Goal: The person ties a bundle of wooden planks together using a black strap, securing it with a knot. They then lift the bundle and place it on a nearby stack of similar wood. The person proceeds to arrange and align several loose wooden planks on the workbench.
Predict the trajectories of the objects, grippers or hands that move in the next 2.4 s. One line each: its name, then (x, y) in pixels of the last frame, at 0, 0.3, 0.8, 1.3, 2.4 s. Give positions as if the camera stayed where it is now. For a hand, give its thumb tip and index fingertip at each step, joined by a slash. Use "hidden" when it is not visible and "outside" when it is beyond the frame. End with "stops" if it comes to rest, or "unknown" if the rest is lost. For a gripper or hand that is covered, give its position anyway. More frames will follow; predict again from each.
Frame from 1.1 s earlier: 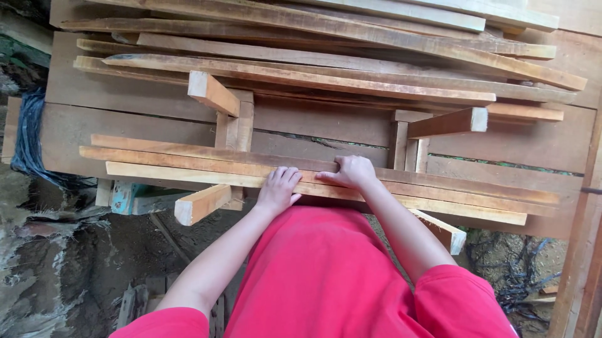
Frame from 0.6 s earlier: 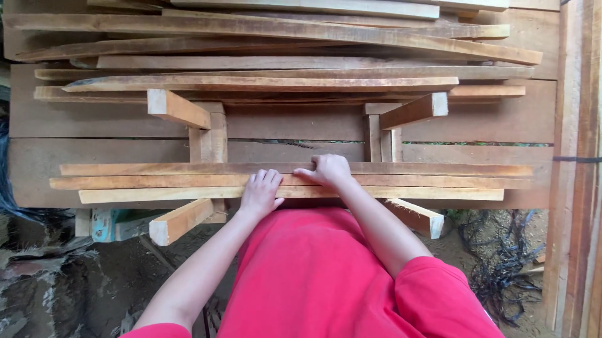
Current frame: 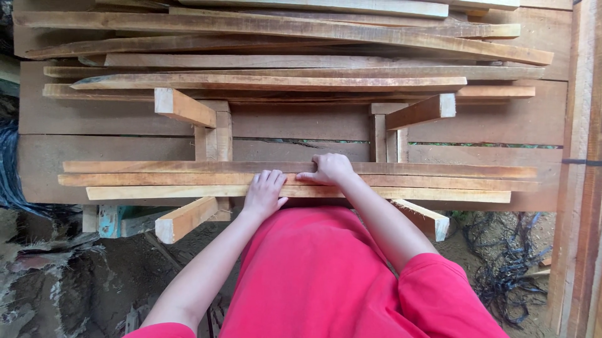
pale yellow wooden plank: (298, 192) (300, 192) (309, 193) (319, 193) (330, 192)
left hand: (284, 200)/(284, 178) (283, 200)/(285, 186) (297, 201)/(298, 185) (306, 200)/(309, 184) (310, 197)/(312, 186)

